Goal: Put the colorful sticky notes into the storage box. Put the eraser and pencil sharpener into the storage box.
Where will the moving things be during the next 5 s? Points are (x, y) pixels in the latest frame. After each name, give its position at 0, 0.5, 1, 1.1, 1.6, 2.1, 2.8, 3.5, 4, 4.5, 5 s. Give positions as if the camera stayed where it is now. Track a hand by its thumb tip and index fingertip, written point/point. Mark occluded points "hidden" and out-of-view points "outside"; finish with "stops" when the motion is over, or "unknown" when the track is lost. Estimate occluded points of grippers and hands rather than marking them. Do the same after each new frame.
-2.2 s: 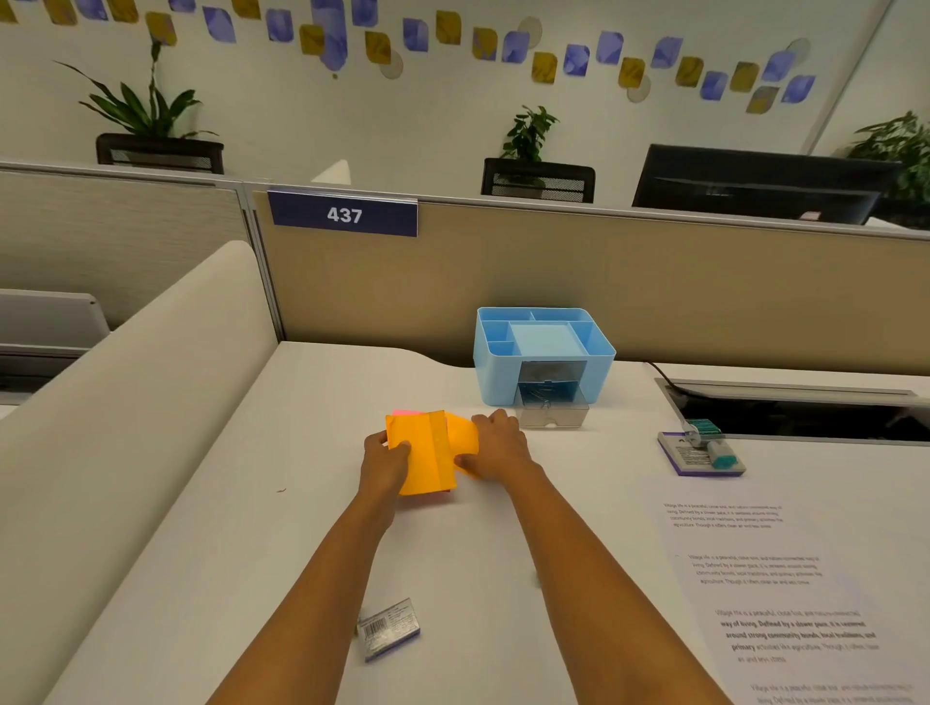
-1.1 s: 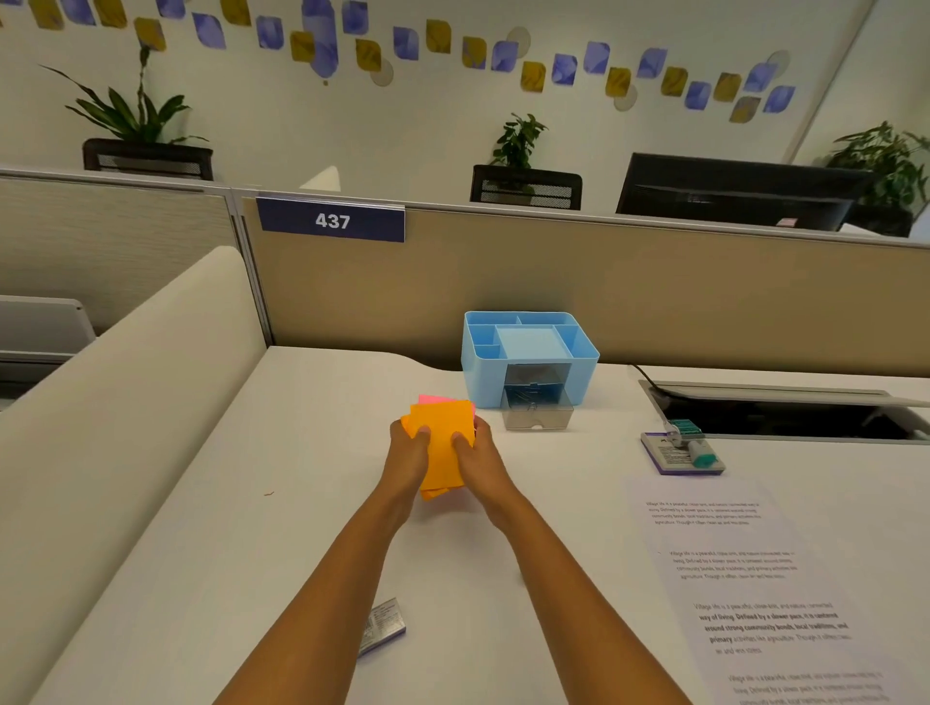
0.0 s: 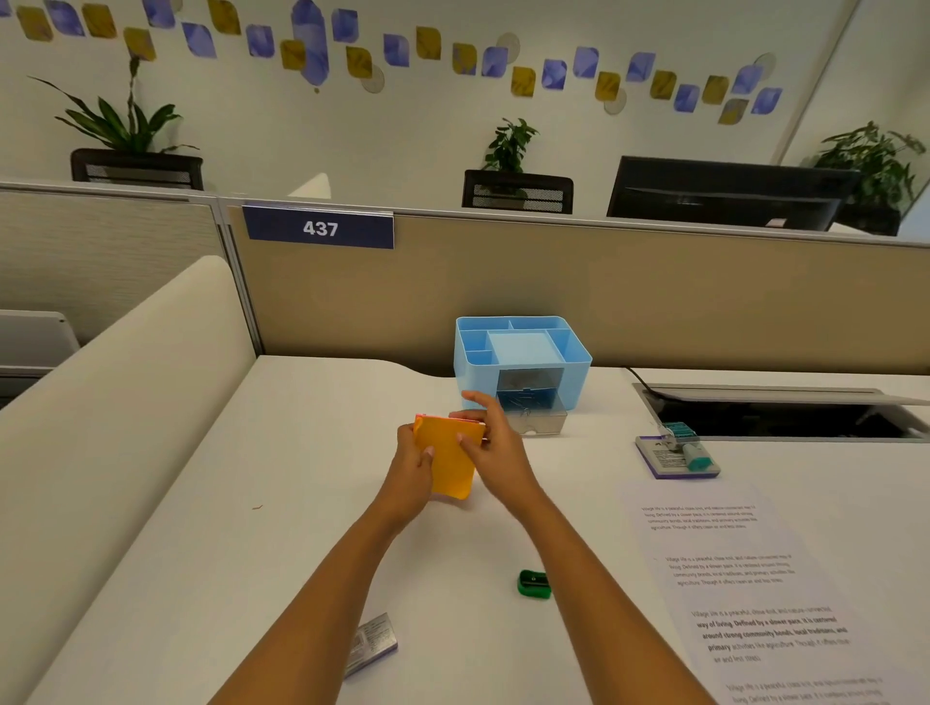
orange and pink sticky notes: (448, 455) (540, 322) (573, 323) (576, 325) (560, 342) stops
translucent gray organizer drawer: (538, 420) (538, 420) (538, 420) (538, 420) (538, 420) (526, 421) (514, 410) (508, 400) (534, 400) stops
left hand: (437, 441)/(420, 422) (448, 448)/(438, 425) (442, 457)/(429, 428) (442, 455)/(430, 427) (442, 456)/(429, 427) (443, 455)/(430, 427) (443, 456)/(429, 426) (439, 458)/(431, 432) (368, 510)/(379, 493) (314, 585)/(336, 559) (307, 610)/(314, 579)
right hand: (457, 426)/(465, 394) (569, 307)/(559, 298) (589, 310)/(590, 308) (591, 308)/(592, 314) (563, 343)/(562, 339) (520, 410)/(510, 358) (513, 396)/(510, 355) (515, 400)/(510, 352) (487, 459)/(489, 431) (375, 592)/(379, 558) (308, 637)/(329, 614)

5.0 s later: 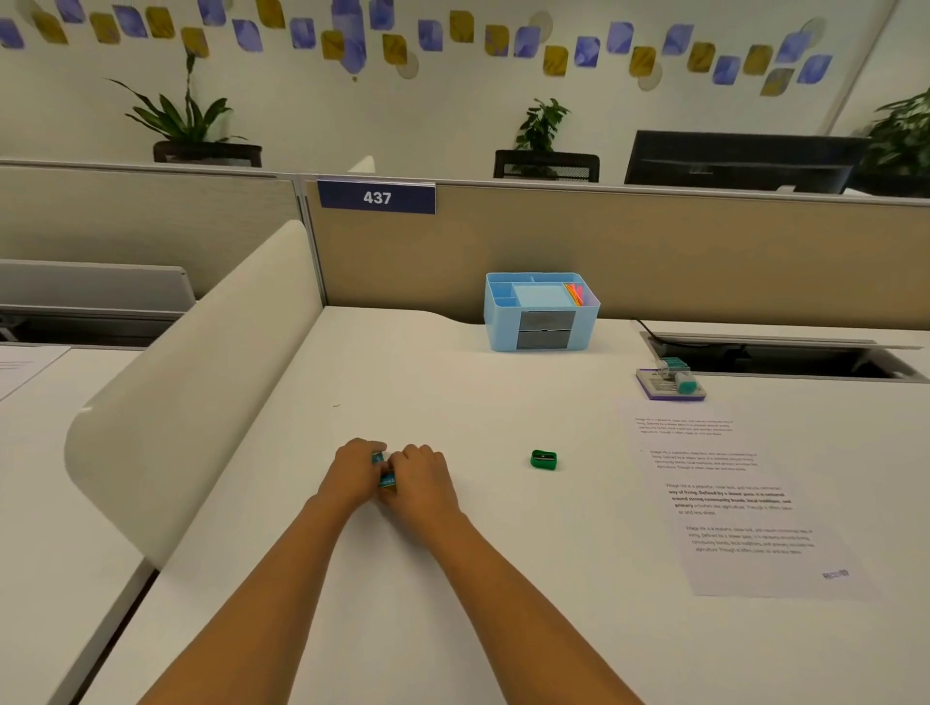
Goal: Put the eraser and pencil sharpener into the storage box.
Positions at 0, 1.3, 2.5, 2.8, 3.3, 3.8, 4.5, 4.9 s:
green pencil sharpener: (543, 459) (543, 459) (543, 459) (543, 459) (543, 459) (543, 459) (545, 449) (542, 388)
small eraser in teal sleeve: (378, 458) (464, 361) (503, 291) (506, 297) hidden hidden hidden hidden
small eraser in teal sleeve: (388, 478) (485, 364) (512, 291) (512, 295) hidden hidden hidden hidden
left hand: (379, 462)/(381, 447) (467, 361)/(458, 351) (504, 288)/(499, 285) (505, 289)/(505, 290) (509, 326)/(496, 302) (507, 415)/(492, 388) (497, 418)/(486, 390) (484, 395)/(469, 374)
right hand: (381, 473)/(393, 467) (483, 366)/(485, 359) (515, 286)/(519, 284) (510, 290)/(515, 288) (503, 319)/(516, 300) (520, 388)/(528, 367) (533, 440)/(528, 433) (543, 376)/(534, 380)

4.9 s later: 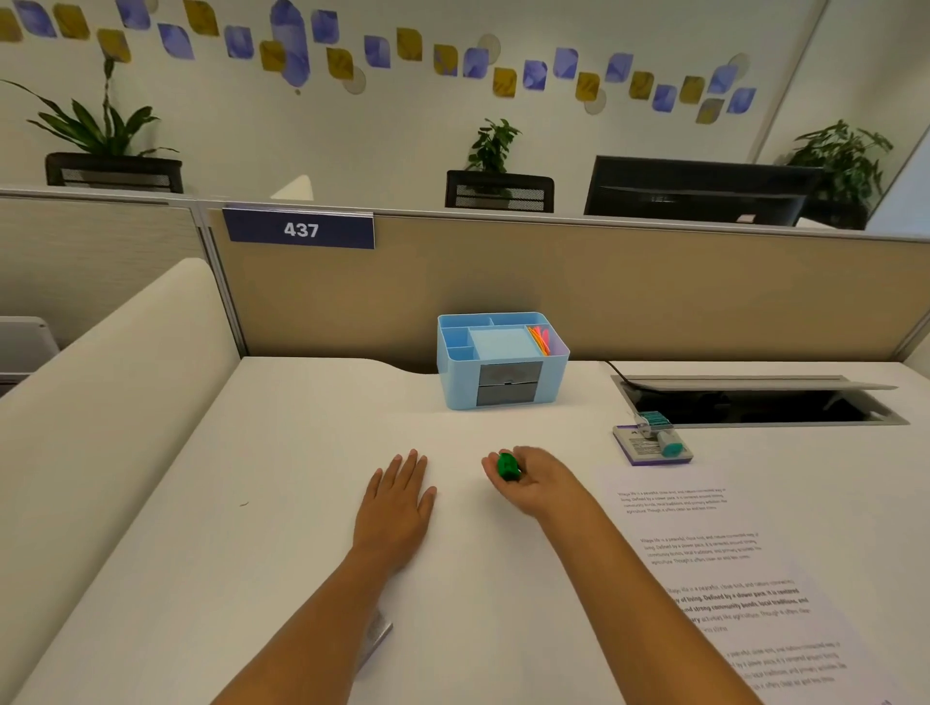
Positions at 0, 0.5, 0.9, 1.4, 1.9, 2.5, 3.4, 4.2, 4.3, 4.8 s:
green pencil sharpener: (509, 465) (473, 337) (460, 340) hidden hidden hidden hidden hidden hidden hidden
small white and purple box: (376, 635) (376, 635) (376, 635) (376, 635) (376, 635) (366, 631) (454, 349) (467, 317) (465, 318) hidden
left hand: (436, 489)/(419, 447) (415, 467)/(408, 429) (418, 460)/(408, 425) (413, 459)/(408, 429) (373, 521)/(379, 474) (352, 566)/(361, 509) (375, 495)/(377, 452) (382, 462)/(387, 422) stops
right hand: (510, 453)/(498, 453) (478, 328)/(485, 324) (461, 335)/(466, 332) (464, 364)/(470, 339) (456, 429)/(457, 411) (358, 677)/(349, 606) (457, 345)/(465, 347) (460, 311)/(466, 308) (459, 317)/(467, 312) (462, 342)/(467, 323)

